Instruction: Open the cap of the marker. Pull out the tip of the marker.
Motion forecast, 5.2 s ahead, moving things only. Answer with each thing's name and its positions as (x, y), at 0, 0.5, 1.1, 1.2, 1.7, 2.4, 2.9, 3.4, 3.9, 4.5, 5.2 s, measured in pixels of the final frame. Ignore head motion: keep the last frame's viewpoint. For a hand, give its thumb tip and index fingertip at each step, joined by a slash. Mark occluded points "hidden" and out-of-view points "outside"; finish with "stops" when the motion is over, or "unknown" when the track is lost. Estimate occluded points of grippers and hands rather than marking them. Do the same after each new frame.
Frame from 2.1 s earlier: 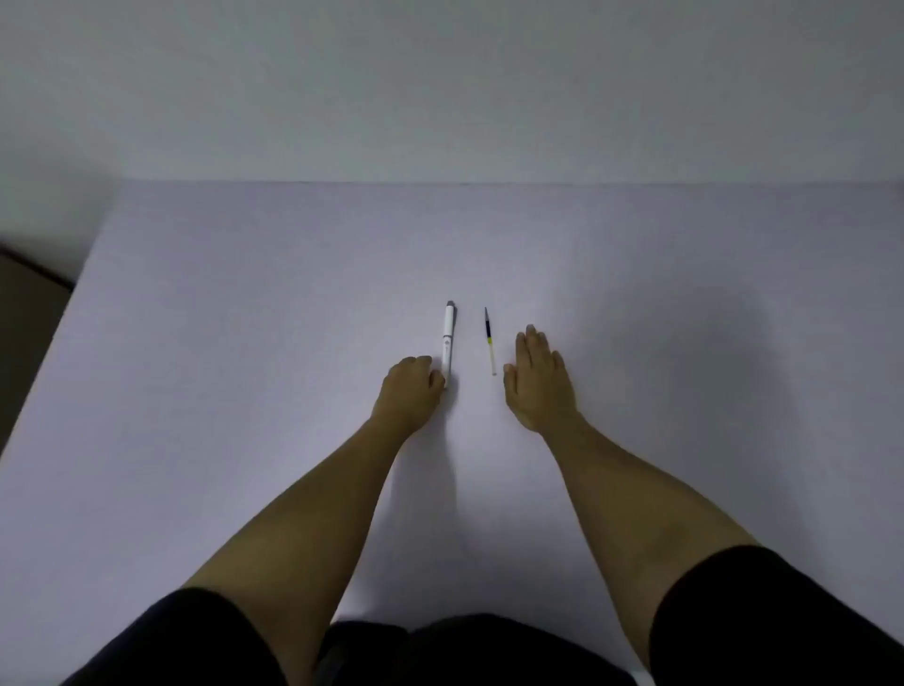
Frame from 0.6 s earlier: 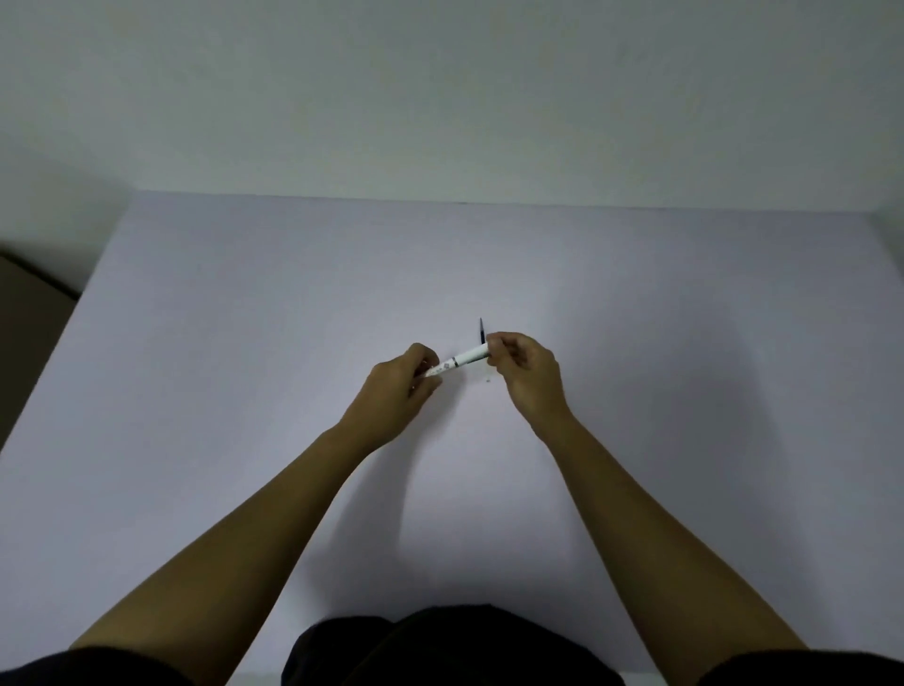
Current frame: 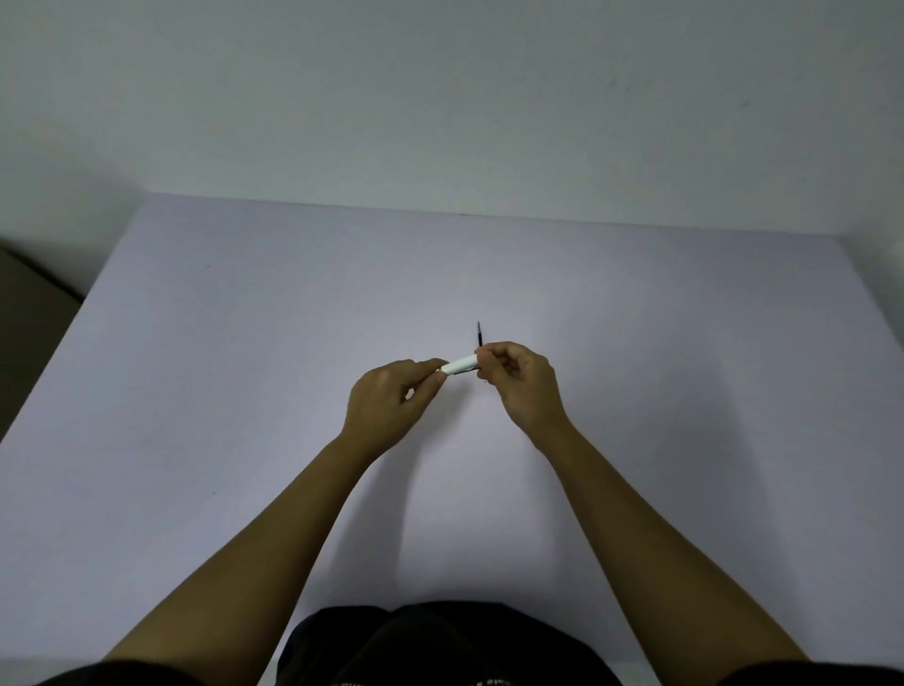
white marker barrel: (420, 385) (399, 389) (411, 387) (413, 387) (435, 380) (439, 369) (443, 364) stops
white marker cap: (463, 364) (495, 374) (483, 416) stops
gray marker tip: hidden (428, 367) (441, 363) (443, 362) (470, 367) (476, 365) (484, 356) (485, 352) (483, 350) (487, 347) (488, 343)
left hand: (437, 369)/(447, 362) (412, 385)/(413, 361) (420, 388)/(424, 379) (422, 388)/(426, 378) (436, 386)/(435, 380) (438, 373)/(430, 373) (442, 371)/(429, 372) (442, 371)/(430, 369) (437, 371)/(432, 358) (443, 361)/(437, 355) (441, 360)/(437, 357)
right hand: (482, 352)/(477, 354) (513, 363)/(509, 363) (495, 398)/(503, 401) (496, 394)/(506, 400) (476, 356)/(479, 370) (471, 357)/(474, 374) (471, 358)/(468, 358) (474, 352)/(472, 349) (483, 342)/(478, 356) (478, 347)/(482, 344) (480, 348)/(483, 343)

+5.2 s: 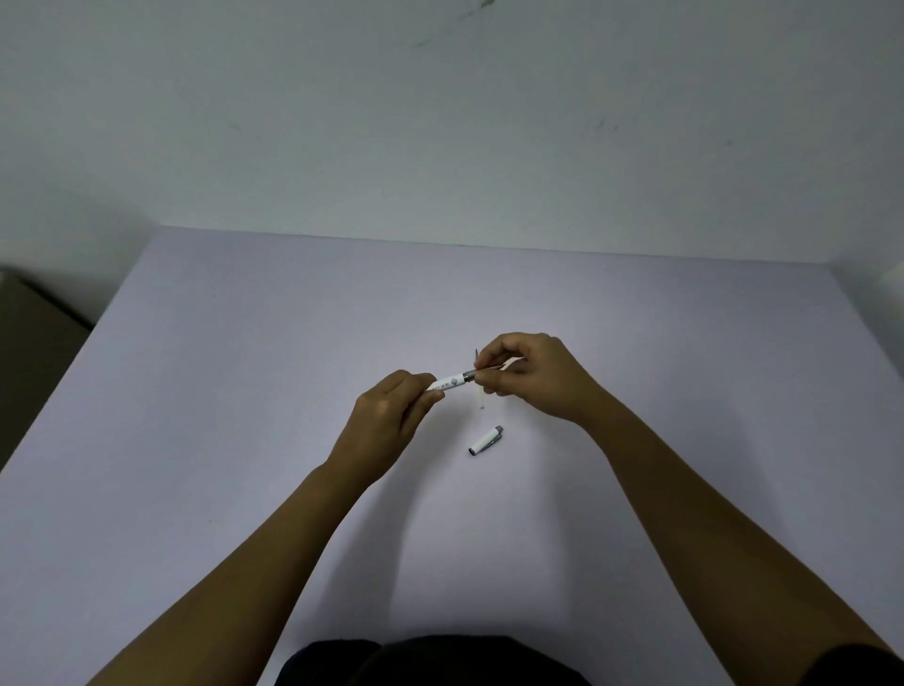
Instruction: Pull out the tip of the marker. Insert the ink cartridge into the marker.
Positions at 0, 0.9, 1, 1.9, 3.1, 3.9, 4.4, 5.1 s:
white marker barrel: (439, 386) (439, 385) (437, 381) (425, 385) (436, 390) (419, 362) (418, 363) (406, 364)
gray marker tip: (482, 371) (483, 364) (479, 355) (504, 445) (495, 444) stops
white ink cartridge: hidden hidden hidden (450, 361) (462, 363) (499, 377) stops
black and yellow ink cartridge: (479, 379) (479, 379) (479, 379) (479, 379) (479, 379) (479, 379) (479, 379) (447, 359)
left hand: (436, 387)/(432, 384) (432, 389)/(431, 385) (433, 390)/(432, 386) (424, 394)/(419, 397) (437, 399)/(432, 402) (423, 364)/(414, 379) (422, 364)/(414, 378) (411, 365)/(403, 377)
right hand: (474, 375)/(478, 370) (476, 368)/(482, 356) (478, 355)/(481, 344) (508, 439)/(510, 443) (474, 348)/(468, 343) (496, 355)/(506, 357) (488, 348)/(499, 349) (449, 349)/(451, 346)

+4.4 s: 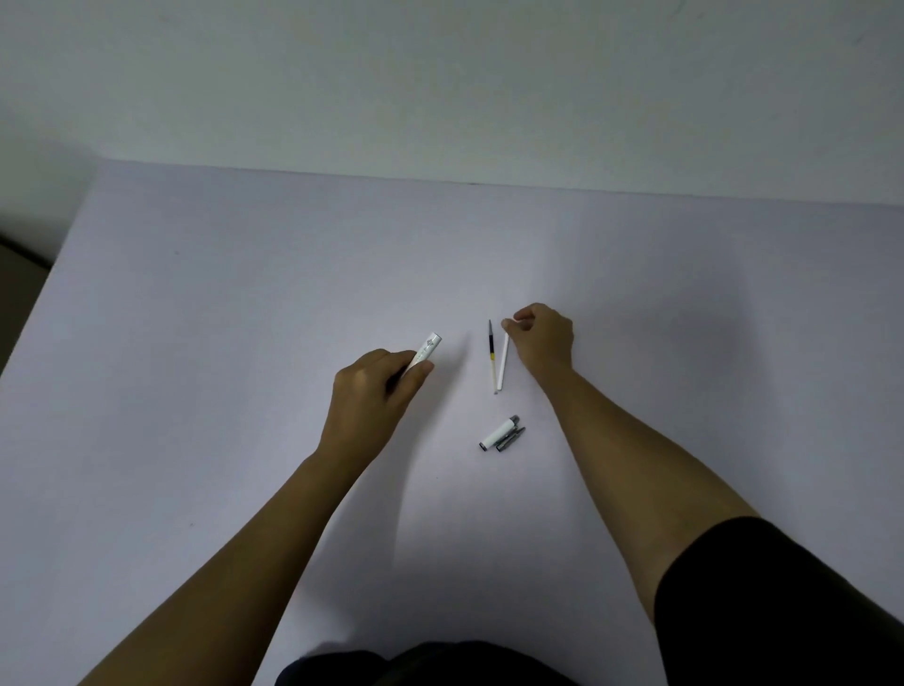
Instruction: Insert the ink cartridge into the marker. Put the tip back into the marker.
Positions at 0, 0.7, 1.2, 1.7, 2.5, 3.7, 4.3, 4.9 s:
white marker barrel: (417, 361) (402, 359) (410, 374) (416, 368) (418, 359) (416, 367) (423, 385) (420, 382)
gray marker tip: (510, 438) (510, 438) (510, 438) (510, 438) (510, 438) (530, 435) (527, 317) (504, 340)
white ink cartridge: (504, 356) (511, 367) (516, 375) stops
black and yellow ink cartridge: (492, 356) (455, 340) (469, 292) (475, 297) (452, 321) (446, 331) (462, 353) (463, 358)
left hand: (422, 362)/(413, 378) (408, 361)/(399, 374) (411, 379)/(414, 382) (412, 378)/(418, 373) (406, 373)/(407, 385) (404, 385)/(405, 393) (407, 398)/(407, 408) (406, 395)/(413, 387)
right hand: (504, 323)/(516, 323) (456, 325)/(459, 319) (479, 270)/(481, 261) (486, 273)/(488, 263) (527, 340)/(519, 349) (527, 430)/(533, 419) (543, 313)/(548, 304) (518, 334)/(522, 319)

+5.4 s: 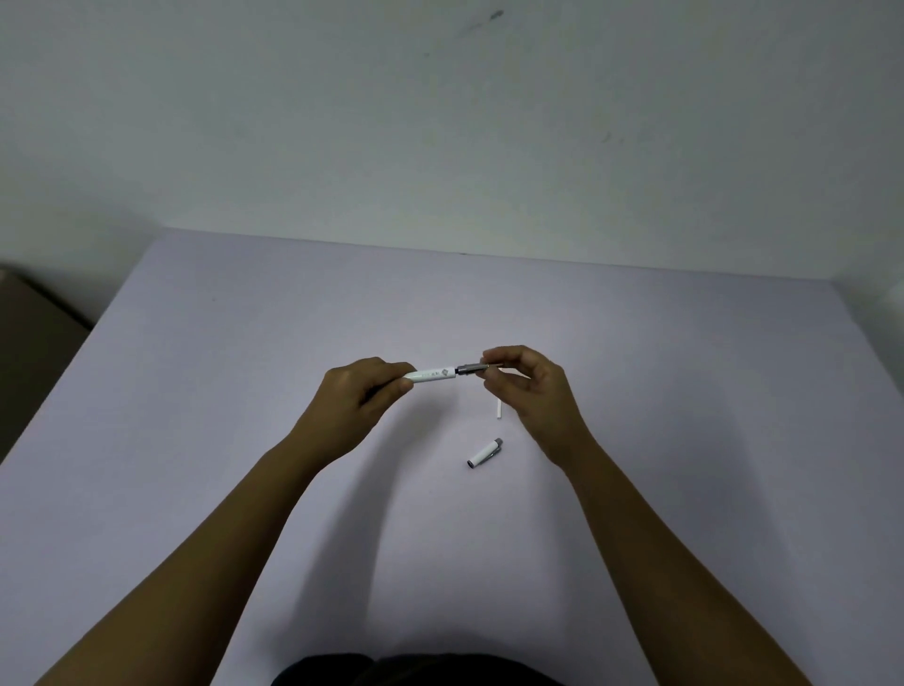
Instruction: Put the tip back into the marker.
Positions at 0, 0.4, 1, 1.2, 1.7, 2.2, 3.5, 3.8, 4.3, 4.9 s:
right hand: (485, 375)/(483, 360) (484, 369)/(480, 363) (474, 360)/(472, 365) (468, 366)/(470, 359) (466, 368)/(473, 358) (472, 366)/(473, 361) (478, 368)/(481, 371) (478, 365)/(484, 372) (478, 360)/(475, 360) (488, 442)/(508, 445)

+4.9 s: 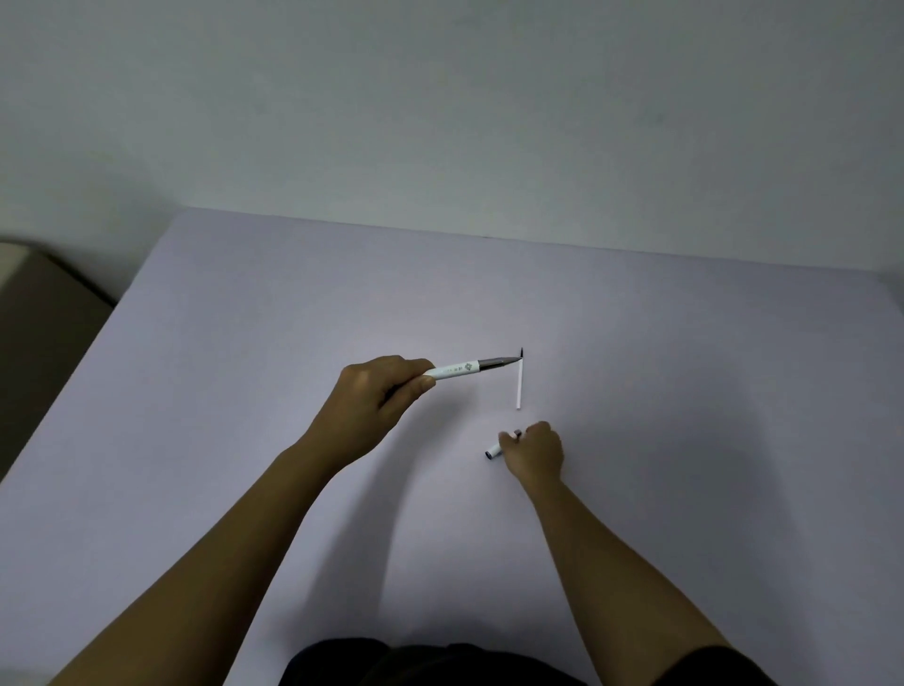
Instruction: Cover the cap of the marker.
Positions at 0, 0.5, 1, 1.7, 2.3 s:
white marker barrel: (446, 372) (423, 379) (421, 371) (447, 383) (467, 377)
white marker cap: (503, 444) (500, 385) (492, 346) (477, 347) (473, 340)
gray marker tip: (497, 362) (469, 365) (464, 356) hidden hidden
left hand: (427, 375)/(435, 376) (405, 386)/(410, 392) (403, 378)/(401, 391) (442, 394)/(421, 414) (467, 384)/(459, 400)
right hand: (506, 433)/(526, 437) (506, 367)/(514, 367) (507, 337)/(516, 341) (496, 339)/(493, 332) (523, 431)/(545, 401)

